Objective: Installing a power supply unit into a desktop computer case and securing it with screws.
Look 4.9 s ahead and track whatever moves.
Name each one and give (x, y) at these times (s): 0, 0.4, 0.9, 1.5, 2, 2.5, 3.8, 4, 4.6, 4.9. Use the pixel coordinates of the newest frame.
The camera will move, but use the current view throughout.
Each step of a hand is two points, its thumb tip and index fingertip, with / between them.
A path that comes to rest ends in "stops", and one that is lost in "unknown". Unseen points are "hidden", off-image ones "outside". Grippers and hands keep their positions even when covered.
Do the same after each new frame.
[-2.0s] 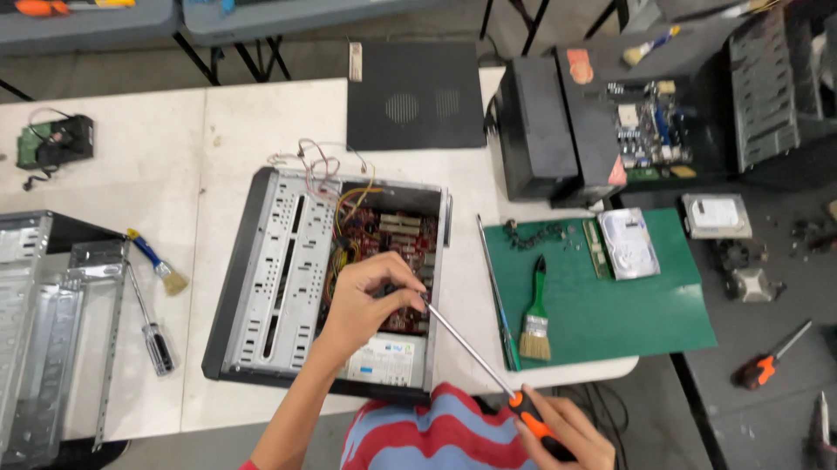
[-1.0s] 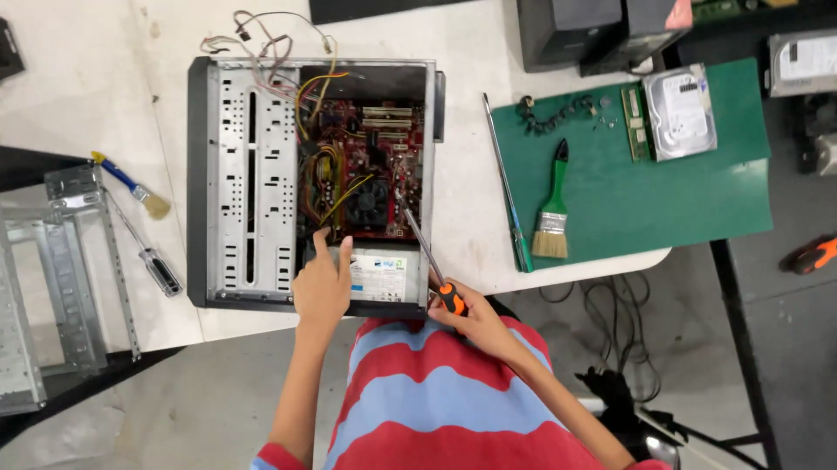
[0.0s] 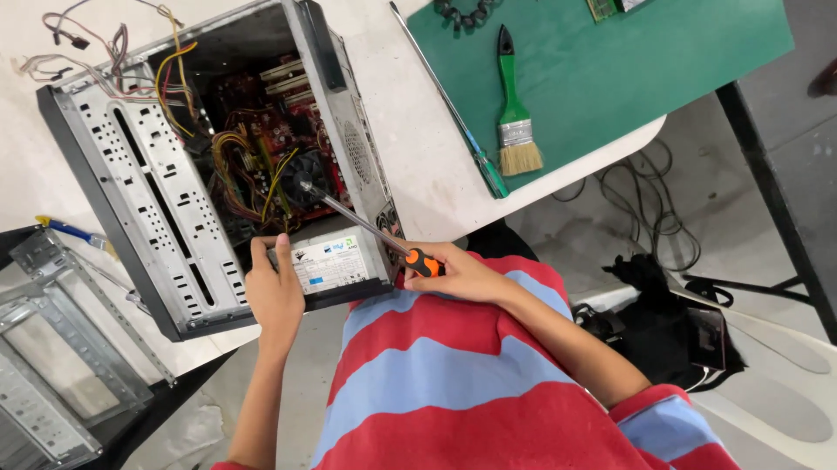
orange and black screwdriver: (386, 239) (383, 239) (390, 236) (498, 262) (498, 264) (509, 251) (506, 249) (510, 253) (507, 243) (503, 245)
small silver screw: (305, 185) (302, 188) (305, 186) (402, 271) stops
right hand: (404, 288)/(402, 287) (402, 290)/(400, 287) (413, 276)/(398, 259) (512, 271)/(526, 257) (514, 272)/(526, 257) (553, 253)/(541, 214) (584, 199)/(557, 213) (585, 231)/(580, 197) (581, 236)/(576, 198) (577, 233)/(563, 196)

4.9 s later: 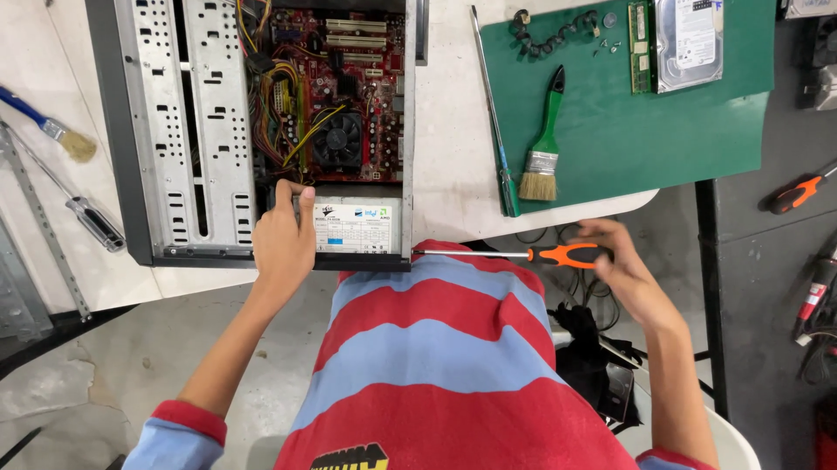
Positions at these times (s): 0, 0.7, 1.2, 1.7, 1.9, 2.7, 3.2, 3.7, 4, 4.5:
right hand: (592, 259)/(583, 225) (595, 245)/(571, 230) (580, 262)/(579, 233) (592, 231)/(575, 235) (586, 257)/(586, 227) (587, 255)/(579, 231) (580, 258)/(577, 228) (560, 271)/(564, 248) (555, 262)/(555, 269) (554, 289)/(560, 287)

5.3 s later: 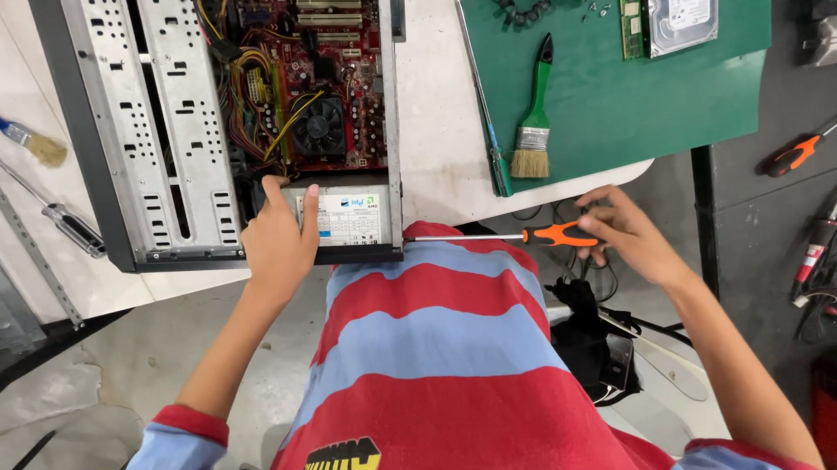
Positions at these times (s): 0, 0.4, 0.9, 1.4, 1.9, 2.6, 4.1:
orange and black screwdriver: (510, 236) (507, 242) (503, 240) (509, 242) (515, 237) (514, 240) (610, 104)
right hand: (584, 223)/(577, 205) (556, 263)/(556, 228) (552, 235)/(546, 234) (553, 236)/(548, 250) (560, 236)/(554, 230) (565, 211)/(548, 232) (607, 128)/(604, 126)

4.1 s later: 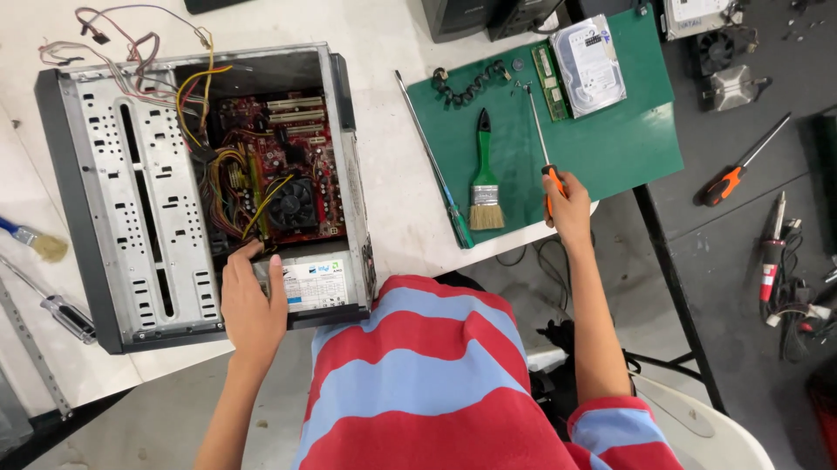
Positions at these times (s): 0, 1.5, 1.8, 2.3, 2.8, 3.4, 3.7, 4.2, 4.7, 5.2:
orange and black screwdriver: (545, 161) (393, 268) (424, 259) (416, 274) (418, 275) (429, 259) (418, 265) (415, 256) (392, 239) (401, 242)
small silver screw: (528, 87) (272, 185) (220, 185) (215, 223) (226, 230) (259, 217) (246, 222) (322, 185) (369, 157) (392, 160)
left hand: (273, 260)/(260, 250) (242, 184)/(258, 168) (223, 196)/(210, 162) (220, 222)/(205, 215) (207, 241)/(192, 239) (216, 226)/(216, 227) (222, 224)/(222, 222) (236, 257)/(163, 173) (275, 252)/(268, 243) (268, 254)/(274, 266)
right hand: (546, 181)/(545, 179) (411, 304)/(405, 272) (438, 300)/(441, 256) (449, 303)/(440, 268) (457, 305)/(445, 265) (463, 293)/(454, 243) (459, 288)/(451, 260) (423, 289)/(442, 289) (383, 277)/(389, 262) (388, 277)/(397, 273)

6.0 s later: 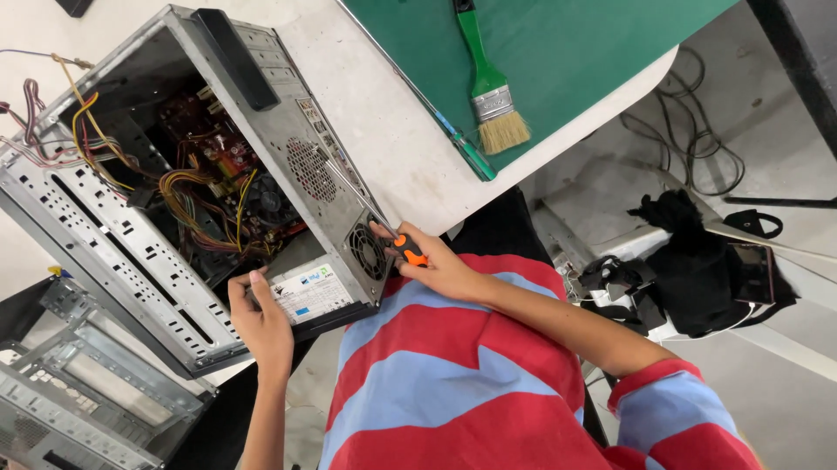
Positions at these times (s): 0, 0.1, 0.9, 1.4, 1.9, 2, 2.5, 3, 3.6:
orange and black screwdriver: (383, 223) (384, 218) (476, 177) (465, 179) (462, 178) (463, 176) (460, 169) (459, 156) (457, 166)
small silver screw: (327, 162) (334, 166) (385, 199) (378, 201) stops
right hand: (404, 244)/(404, 224) (410, 240)/(408, 217) (491, 181)/(494, 163) (474, 182)/(480, 164) (501, 181)/(477, 151) (511, 176)/(489, 145) (516, 160)/(504, 110) (519, 112)/(516, 97) (505, 121)/(509, 119)

